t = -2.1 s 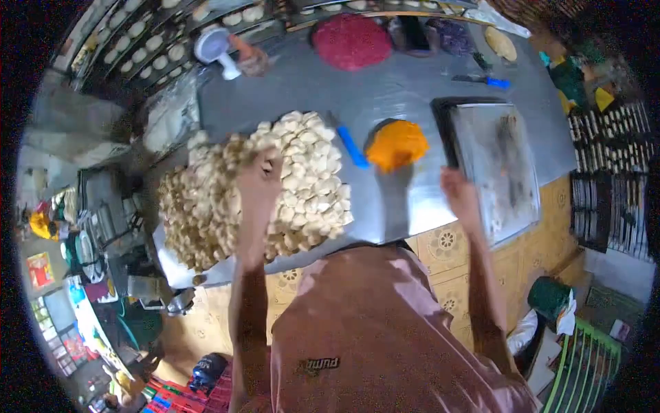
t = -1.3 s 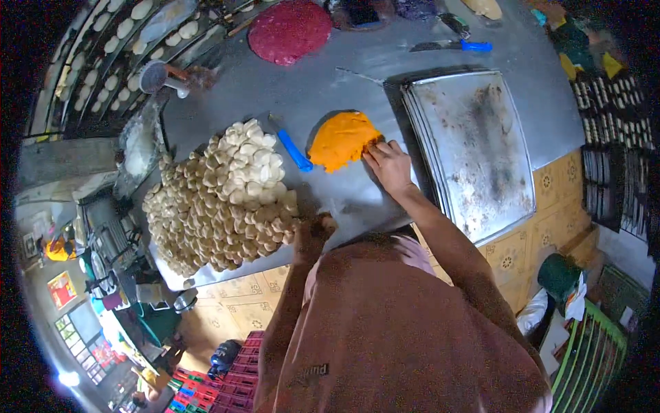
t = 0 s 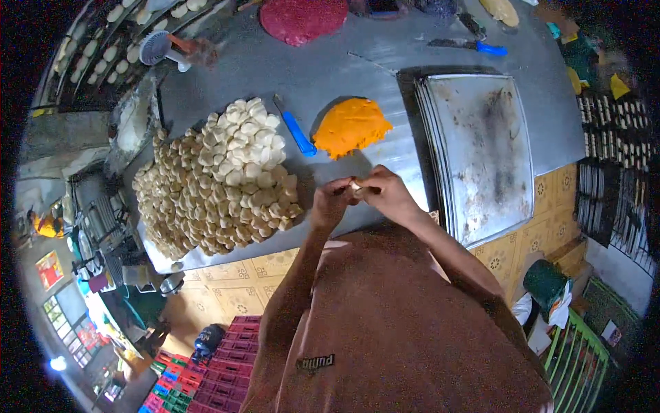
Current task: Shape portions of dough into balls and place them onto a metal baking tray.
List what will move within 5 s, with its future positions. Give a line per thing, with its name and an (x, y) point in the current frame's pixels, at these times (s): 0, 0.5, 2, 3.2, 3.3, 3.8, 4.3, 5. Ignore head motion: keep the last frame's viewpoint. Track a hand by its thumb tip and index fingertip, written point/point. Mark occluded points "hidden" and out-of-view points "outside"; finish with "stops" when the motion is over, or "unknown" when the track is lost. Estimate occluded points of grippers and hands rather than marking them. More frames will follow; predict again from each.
white dough ball: (355, 187) (361, 192) (463, 104) stops
white dough ball: hidden hidden hidden (337, 177) (342, 171) (346, 185) (354, 189) (355, 187)
left hand: (358, 189)/(359, 179) (363, 193)/(364, 184) (281, 147)/(281, 136) (339, 181)/(340, 176) (346, 181)/(345, 173) (349, 185)/(354, 179) (353, 191)/(355, 182) (355, 193)/(350, 167)
right hand: (364, 187)/(361, 179) (369, 194)/(370, 188) (464, 129)/(466, 120) (355, 167)/(356, 172) (355, 178)/(352, 176) (357, 187)/(354, 178) (361, 187)/(357, 179) (362, 188)/(361, 183)

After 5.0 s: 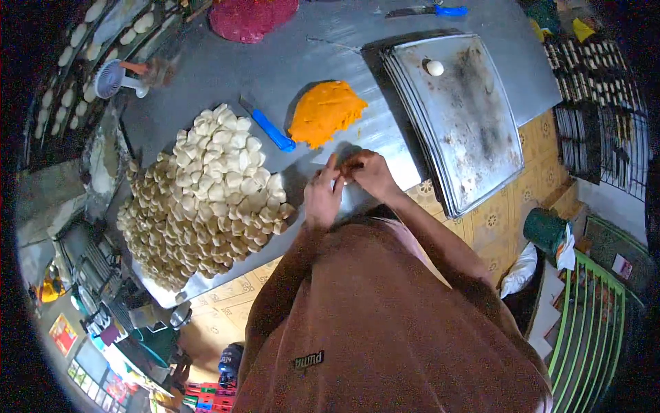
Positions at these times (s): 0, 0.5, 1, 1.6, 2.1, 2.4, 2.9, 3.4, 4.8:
white dough ball: (342, 172) (419, 114) (444, 83) stops
white dough ball: hidden hidden hidden (305, 177) (326, 183) (332, 157) (338, 168) (344, 170) (453, 65)
left hand: (343, 179)/(332, 154) (368, 151)/(365, 141) (262, 144)/(259, 134) (310, 181)/(306, 170) (329, 188)/(328, 180) (330, 164)/(334, 158) (338, 172)/(340, 161) (347, 175)/(351, 169) (359, 143)/(357, 133)
right hand: (349, 172)/(347, 167) (417, 120)/(416, 112) (439, 117)/(442, 105) (358, 133)/(356, 124) (341, 140)/(343, 139) (347, 173)/(339, 162) (347, 172)/(345, 162) (354, 168)/(350, 164) (447, 70)/(445, 61)

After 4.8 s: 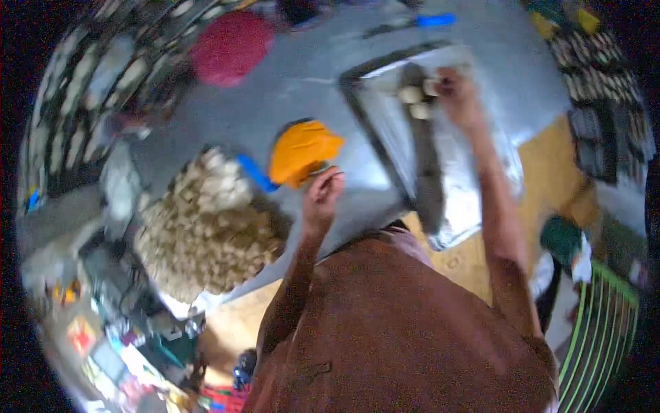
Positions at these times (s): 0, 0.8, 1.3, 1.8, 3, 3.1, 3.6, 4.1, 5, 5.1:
white dough ball: hidden (283, 210) (334, 212) (311, 189) (326, 213) (328, 213) (318, 207) (445, 105) (436, 105) (436, 105)
white dough ball: hidden hidden hidden hidden hidden hidden hidden hidden (262, 193) (295, 215)
left hand: (336, 180)/(335, 169) (285, 211)/(278, 199) (339, 213)/(338, 211) (324, 177)/(328, 175) (332, 212)/(333, 206) (332, 215)/(329, 204) (319, 208)/(312, 191) (337, 187)/(336, 174) (259, 199)/(259, 193) (290, 218)/(291, 207)
right hand: (429, 92)/(428, 81) (347, 169)/(344, 159) (341, 151)/(340, 147) (338, 190)/(328, 179) (336, 212)/(335, 206) (334, 208)/(336, 201) (329, 207)/(328, 198) (441, 108)/(441, 103) (347, 163)/(346, 152) (342, 154)/(342, 144)

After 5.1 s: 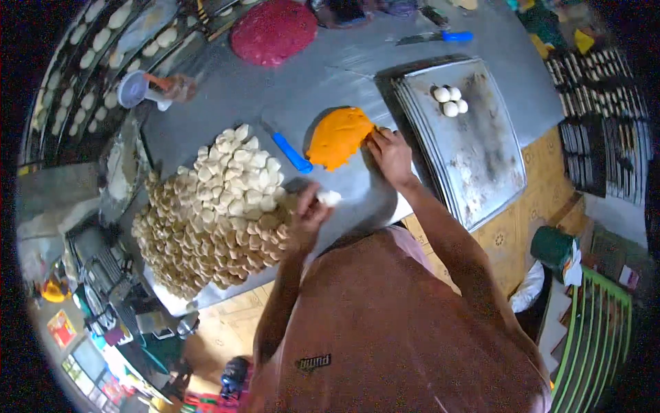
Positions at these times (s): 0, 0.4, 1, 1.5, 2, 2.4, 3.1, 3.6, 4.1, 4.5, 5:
white dough ball: (329, 198) (346, 195) (354, 180) (342, 185) (363, 195) (367, 195) (461, 98) (465, 92) stops
white dough ball: hidden hidden hidden hidden hidden hidden hidden hidden (342, 204) (356, 201) (362, 181)
left hand: (321, 202)/(322, 191) (346, 199)/(346, 193) (347, 184)/(351, 178) (342, 188)/(341, 183) (360, 195)/(361, 187) (368, 206)/(358, 180) (384, 168)/(382, 158) (246, 159)/(243, 155) (342, 210)/(342, 196) (356, 206)/(354, 201) (361, 184)/(362, 178)
right hand: (374, 144)/(375, 134) (365, 160)/(367, 158) (362, 186)/(360, 180) (351, 193)/(349, 185) (367, 192)/(371, 190) (372, 195)/(368, 192) (459, 103)/(460, 97) (456, 130)/(458, 125) (378, 136)/(375, 126) (372, 150)/(373, 147) (371, 185)/(366, 180)

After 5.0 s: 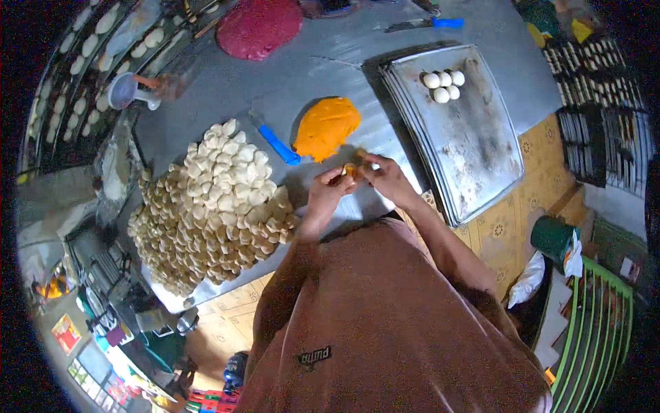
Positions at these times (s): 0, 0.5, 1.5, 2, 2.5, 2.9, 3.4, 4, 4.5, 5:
white dough ball: (351, 171) (350, 175) (355, 180) (417, 136) (462, 89) stops
left hand: (351, 175)/(352, 168) (348, 181)/(346, 174) (356, 186)/(346, 164) (372, 165)/(371, 155) (316, 170)/(314, 163) (228, 146)/(228, 142) (243, 172)/(239, 168) (335, 187)/(335, 182) (334, 179)/(340, 174) (347, 181)/(344, 173)
right hand: (361, 175)/(356, 170) (358, 185)/(350, 174) (361, 179)/(359, 174) (418, 145)/(416, 139) (464, 88)/(468, 83) (402, 155)/(399, 146) (359, 135)/(357, 122) (350, 155)/(350, 155) (348, 186)/(342, 174) (352, 178)/(346, 171)

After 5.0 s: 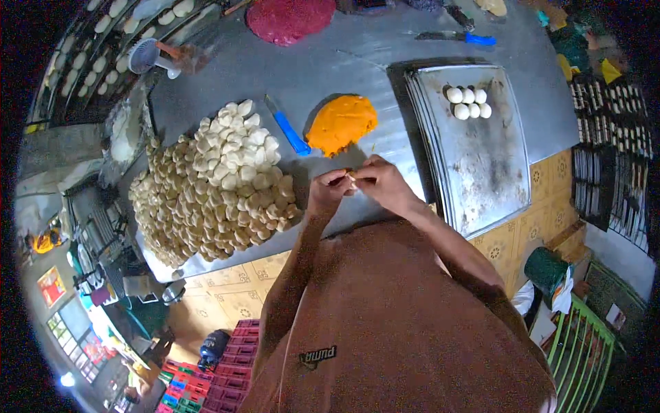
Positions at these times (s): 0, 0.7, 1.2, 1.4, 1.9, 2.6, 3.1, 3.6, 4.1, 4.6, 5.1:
white dough ball: (351, 180) (366, 184) (366, 180) (413, 160) (493, 96) stops
white dough ball: hidden hidden hidden hidden hidden (260, 150) (310, 185) (268, 193) (333, 179) (351, 179) (363, 183)
left hand: (354, 180)/(352, 171) (367, 198)/(366, 174) (361, 175)/(354, 159) (390, 164)/(388, 149) (328, 154)/(328, 147) (262, 152)/(259, 144) (315, 187)/(313, 177) (272, 202)/(274, 192) (334, 185)/(338, 178) (348, 176)/(353, 172) (363, 184)/(364, 175)
right hand: (359, 178)/(355, 170) (371, 185)/(373, 182) (379, 178)/(378, 165) (411, 164)/(409, 155) (492, 94)/(492, 90) (378, 137)/(379, 128) (356, 156)/(359, 153) (325, 183)/(322, 178) (340, 180)/(338, 166) (362, 184)/(359, 176) (373, 185)/(374, 181)

